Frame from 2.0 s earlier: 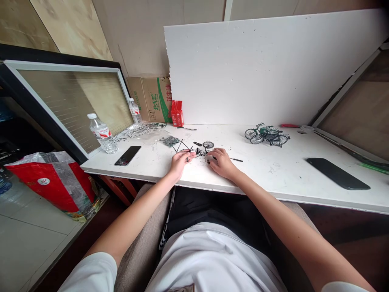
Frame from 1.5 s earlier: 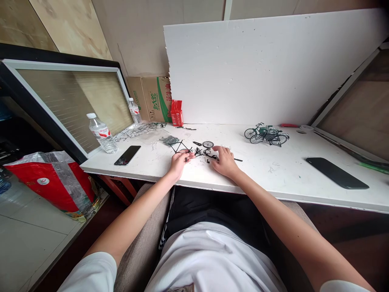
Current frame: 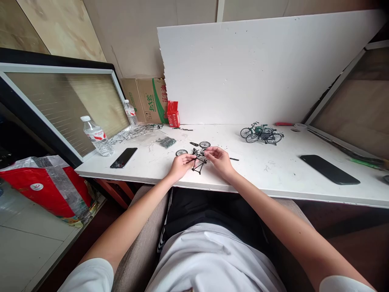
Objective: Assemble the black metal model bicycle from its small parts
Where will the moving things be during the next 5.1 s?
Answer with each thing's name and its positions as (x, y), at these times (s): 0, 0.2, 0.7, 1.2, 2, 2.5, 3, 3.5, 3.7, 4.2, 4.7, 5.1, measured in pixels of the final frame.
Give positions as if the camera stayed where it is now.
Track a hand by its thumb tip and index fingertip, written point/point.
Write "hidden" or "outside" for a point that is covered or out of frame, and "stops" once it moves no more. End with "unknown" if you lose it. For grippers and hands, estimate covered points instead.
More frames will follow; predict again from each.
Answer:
left hand: (199, 161)/(196, 157) (200, 163)/(197, 158) (200, 163)/(197, 159) (200, 162)/(197, 158) (198, 162)/(196, 160) (198, 163)/(195, 160) (191, 156)/(193, 153) (194, 162)/(202, 156) (201, 163)/(204, 156) (199, 159)/(201, 155) (200, 161)/(202, 157) (200, 160)/(201, 158)
right hand: (205, 153)/(207, 150) (205, 154)/(206, 151) (203, 155)/(205, 153) (203, 157)/(203, 154) (202, 158)/(202, 156) (201, 160)/(200, 157) (205, 153)/(202, 158) (201, 161)/(200, 162) (202, 160)/(201, 161) (207, 152)/(204, 159) (205, 156)/(202, 157) (204, 155)/(202, 158)

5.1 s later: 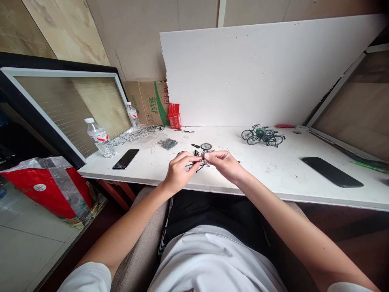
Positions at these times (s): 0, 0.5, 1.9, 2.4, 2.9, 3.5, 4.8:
black model bicycle frame: (198, 162) (197, 163) (196, 166) (178, 155) (175, 155) (177, 156) (191, 155)
left hand: (201, 162)/(203, 160) (200, 163)/(202, 161) (199, 160)/(195, 153) (186, 151)/(183, 146) (183, 151)/(182, 150) (183, 150)/(182, 152) (198, 157)/(194, 160)
right hand: (205, 157)/(203, 160) (204, 157)/(202, 161) (206, 152)/(204, 158) (212, 155)/(211, 156) (198, 148)/(199, 150) (195, 148)/(196, 149) (212, 145)/(213, 140)

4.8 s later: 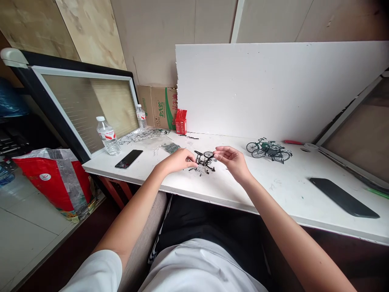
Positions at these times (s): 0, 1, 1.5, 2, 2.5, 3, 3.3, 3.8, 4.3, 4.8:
black model bicycle frame: (193, 162) (188, 154) (189, 151) (189, 151) (190, 154) (188, 155) (189, 155) (195, 157) (198, 159) (200, 154)
small curved black mudguard: (215, 154) (217, 155) (216, 154) (214, 156) (218, 148) (210, 148) (206, 151) (204, 156) (205, 157) (208, 156)
left hand: (200, 166)/(196, 168) (195, 149)/(193, 147) (183, 137)/(194, 140) (194, 144)/(193, 141) (193, 144)/(192, 145) (194, 144)/(191, 152) (195, 142)/(191, 153) (199, 144)/(199, 153) (205, 152)/(202, 154) (207, 153)/(206, 151)
right hand: (215, 155)/(216, 149) (217, 157)/(218, 150) (218, 157)/(218, 151) (214, 158)/(215, 152) (222, 154)/(230, 134) (218, 156)/(218, 149) (214, 161)/(212, 158) (211, 163)/(207, 162) (212, 162)/(208, 162) (212, 161)/(212, 158)

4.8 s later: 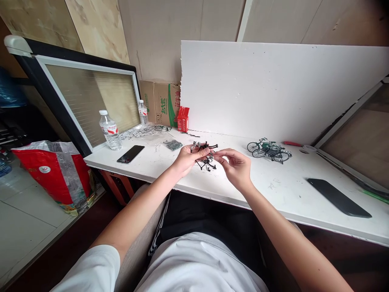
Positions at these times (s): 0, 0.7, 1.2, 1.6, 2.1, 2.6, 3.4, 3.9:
black model bicycle frame: (204, 151) (206, 155) (206, 155) (206, 154) (205, 154) (206, 156) (195, 151) (195, 151)
left hand: (211, 150)/(209, 148) (217, 160)/(214, 156) (215, 159)/(211, 158) (214, 158)/(206, 159) (216, 160)/(207, 159) (215, 162)/(210, 160) (206, 154)/(199, 150) (205, 154)/(198, 150)
right hand: (216, 158)/(216, 155) (215, 155)/(213, 152) (213, 156)/(212, 154) (213, 156)/(213, 153) (213, 156)/(212, 155) (214, 159)/(212, 157) (210, 160)/(208, 160) (204, 172)/(200, 169)

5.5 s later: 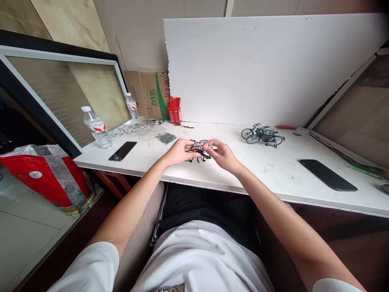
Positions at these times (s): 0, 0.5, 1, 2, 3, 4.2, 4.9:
left hand: (204, 157)/(201, 152) (205, 159)/(203, 153) (206, 160)/(204, 153) (205, 163)/(201, 158) (203, 162)/(198, 158) (204, 162)/(196, 159) (204, 163)/(200, 159)
right hand: (204, 146)/(203, 149) (202, 148)/(202, 152) (202, 149)/(203, 155) (202, 154)/(203, 156) stops

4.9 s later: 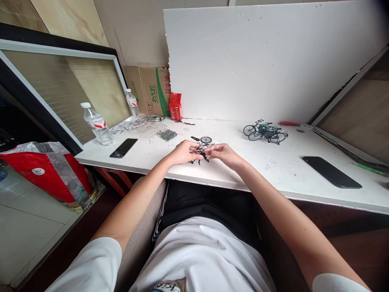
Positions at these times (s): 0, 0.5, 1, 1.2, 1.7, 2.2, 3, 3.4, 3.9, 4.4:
black model bicycle frame: (199, 153) (196, 158) (196, 164) (196, 165) (194, 169) (193, 173) (193, 176) (194, 177) (194, 176) (195, 173)
left hand: (206, 160)/(202, 156) (204, 159)/(207, 153) (202, 166)/(205, 161) (201, 166)/(205, 161) (198, 170)/(202, 166) (198, 177)/(204, 170) (197, 178)/(205, 174) (197, 181)/(205, 178) (197, 176)/(202, 176) (197, 171)/(204, 169)
right hand: (206, 153)/(204, 153) (210, 151)/(209, 154) (210, 157)/(208, 157) (209, 158)/(208, 159) (207, 165)/(204, 165) (207, 173)/(203, 172) (206, 177)/(202, 175) (209, 181)/(202, 178) (207, 175)/(202, 174) (207, 172)/(203, 169)

